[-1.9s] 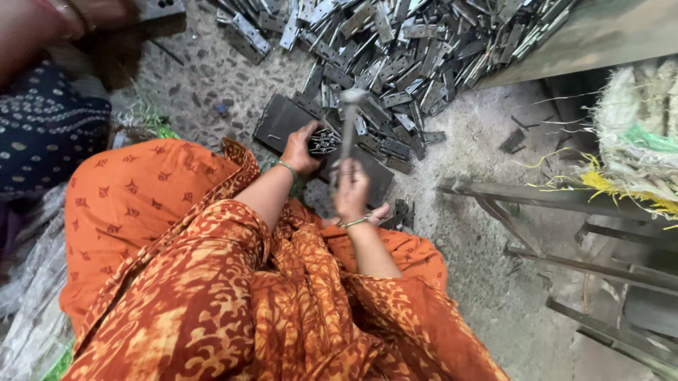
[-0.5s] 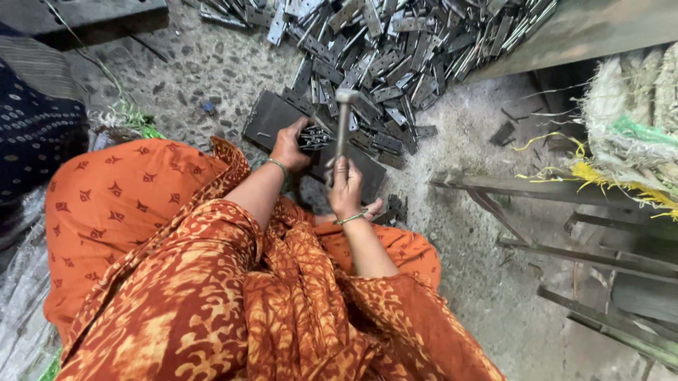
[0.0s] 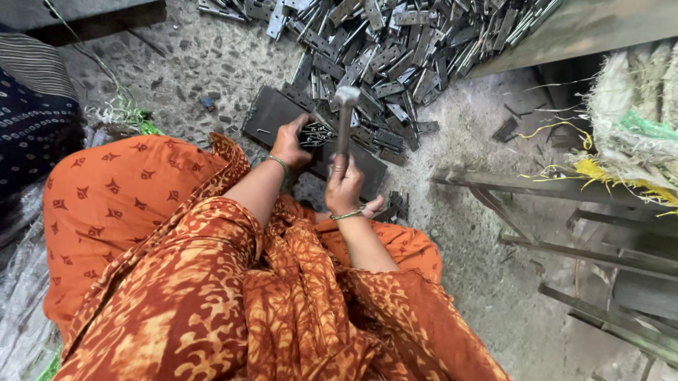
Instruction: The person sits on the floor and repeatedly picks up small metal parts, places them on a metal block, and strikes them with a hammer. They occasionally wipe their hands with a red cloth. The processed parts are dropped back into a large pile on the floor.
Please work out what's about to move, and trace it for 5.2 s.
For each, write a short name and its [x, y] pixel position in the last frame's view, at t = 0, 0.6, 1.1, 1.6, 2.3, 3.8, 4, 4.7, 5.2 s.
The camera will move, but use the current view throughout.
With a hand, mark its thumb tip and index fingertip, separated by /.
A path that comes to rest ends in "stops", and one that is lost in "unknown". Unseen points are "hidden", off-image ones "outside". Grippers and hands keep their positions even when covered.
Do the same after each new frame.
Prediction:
metal hammer: [344, 129] [317, 141] [365, 126] [350, 127] [375, 129] [350, 137] [333, 145] [355, 124] [346, 118]
left hand: [314, 149]/[315, 117] [314, 149]/[312, 117] [311, 148]/[314, 122] [312, 148]/[315, 125] [314, 156]/[323, 130] [310, 160]/[322, 132] [310, 161]/[322, 132] [309, 160]/[320, 133] [322, 155]/[315, 131]
right hand: [333, 158]/[330, 166] [323, 158]/[321, 166] [345, 149]/[349, 156] [328, 160]/[336, 148] [359, 161]/[356, 169] [337, 163]/[333, 173] [332, 162]/[335, 174] [354, 148]/[363, 147] [334, 145]/[335, 138]

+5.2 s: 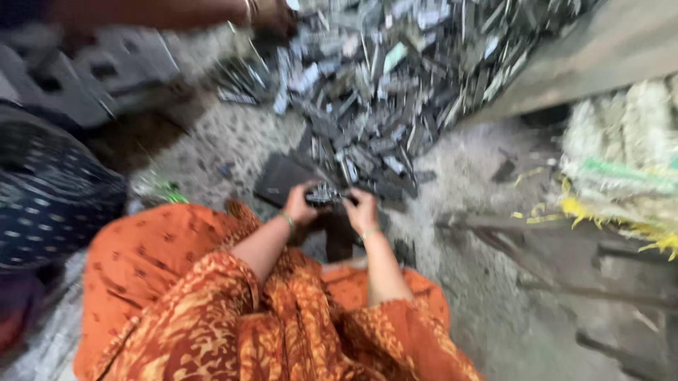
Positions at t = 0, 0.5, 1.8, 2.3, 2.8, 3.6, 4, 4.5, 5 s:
stack of metal hinges: [324, 196] [311, 175] hidden hidden hidden hidden hidden hidden hidden
left hand: [331, 207]/[324, 185] [313, 164]/[325, 154] unknown
right hand: [342, 197]/[343, 190] [373, 165]/[365, 154] unknown

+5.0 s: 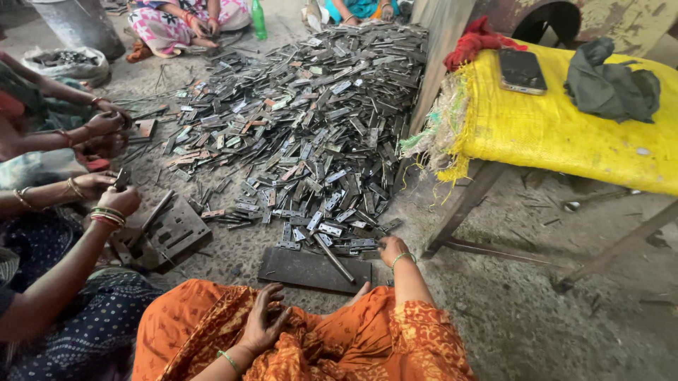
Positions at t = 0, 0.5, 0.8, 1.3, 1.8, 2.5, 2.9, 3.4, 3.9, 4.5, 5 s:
red cloth: [477, 44] [477, 44] [477, 44] [477, 44] [477, 44] [507, 55] [366, 122] [302, 240] [323, 261] [335, 255] [358, 293]
left hand: [289, 309]/[280, 285] [305, 317]/[297, 290] [302, 303]/[290, 276] [307, 291]/[288, 265] [331, 320]/[317, 288] [325, 318]/[313, 292] [317, 292]/[311, 268] [295, 233]/[303, 230] [312, 249]/[318, 249] [327, 265]/[324, 251] [349, 298]/[348, 284]
right hand: [377, 248]/[380, 240] [380, 248]/[380, 240] [385, 254]/[386, 244] [395, 263]/[396, 254] [454, 153]/[452, 146] [520, 69]/[532, 51] [426, 159]/[438, 122] [358, 259]/[354, 246] [365, 253]/[364, 251] [346, 271]/[307, 267] [373, 265]/[343, 255]

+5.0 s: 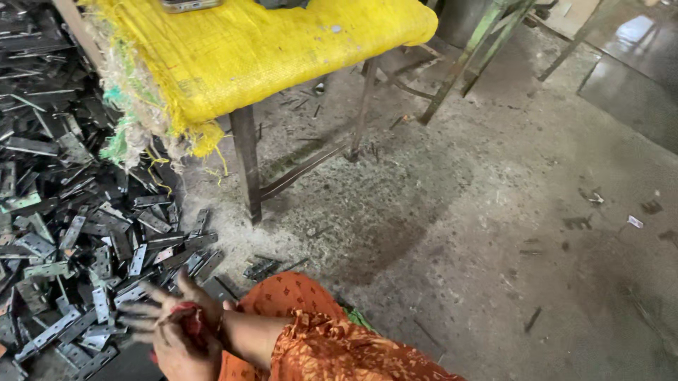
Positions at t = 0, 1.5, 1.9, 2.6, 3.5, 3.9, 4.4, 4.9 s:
red cloth: [189, 321] hidden [67, 316] [184, 290] [132, 300] [76, 337] [114, 290] [178, 308]
right hand: [186, 272]/[146, 290] [192, 285]/[151, 307] [207, 247]/[138, 279] [226, 233]/[169, 246] [188, 280]/[139, 305] [183, 259]/[145, 273] [192, 259]/[133, 299] [184, 259]/[136, 277]

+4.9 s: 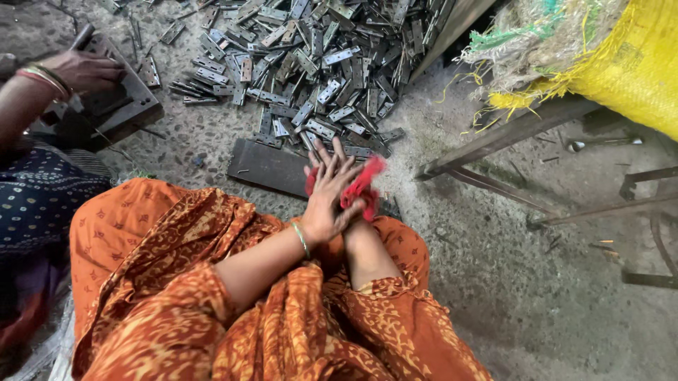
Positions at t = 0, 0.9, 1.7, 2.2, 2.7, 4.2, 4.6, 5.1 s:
red cloth: [355, 188] [306, 147] [273, 137] [346, 141] [252, 170] [355, 147] [343, 165] [327, 145]
left hand: [358, 196]/[350, 160] [305, 152]/[302, 143] [261, 124]/[279, 126] [290, 153]/[351, 160] [263, 150]/[305, 134] [239, 127]/[323, 142] [311, 161]/[360, 180] [295, 145]/[356, 157]
right hand: [376, 160]/[339, 135] [380, 159]/[344, 138] [353, 165]/[331, 138] [346, 155]/[347, 141] [265, 216]/[261, 193] [343, 171]/[351, 150] [360, 142]/[351, 145] [332, 161]/[330, 150]

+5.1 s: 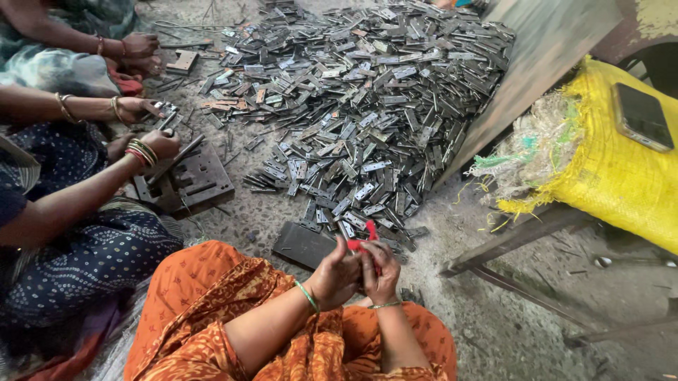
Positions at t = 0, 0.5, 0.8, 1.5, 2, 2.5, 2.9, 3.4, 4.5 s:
red cloth: [361, 239] [383, 247] [354, 240] [357, 237] [363, 239] [392, 260] [389, 230] [356, 257] [397, 265]
left hand: [336, 235]/[385, 252] [354, 248]/[381, 262] [340, 237]/[371, 245] [363, 249]/[350, 221] [356, 266]/[369, 248] [291, 208]/[348, 201] [334, 246]/[381, 239] [340, 268]/[373, 274] [301, 254]/[309, 251]
right hand: [364, 253]/[364, 244] [402, 238]/[392, 232] [350, 260]/[351, 243] [369, 256]/[360, 240] [369, 251]/[371, 238] [405, 255]/[396, 237] [399, 233]/[407, 220] [351, 279]/[350, 262] [409, 270]/[412, 255]

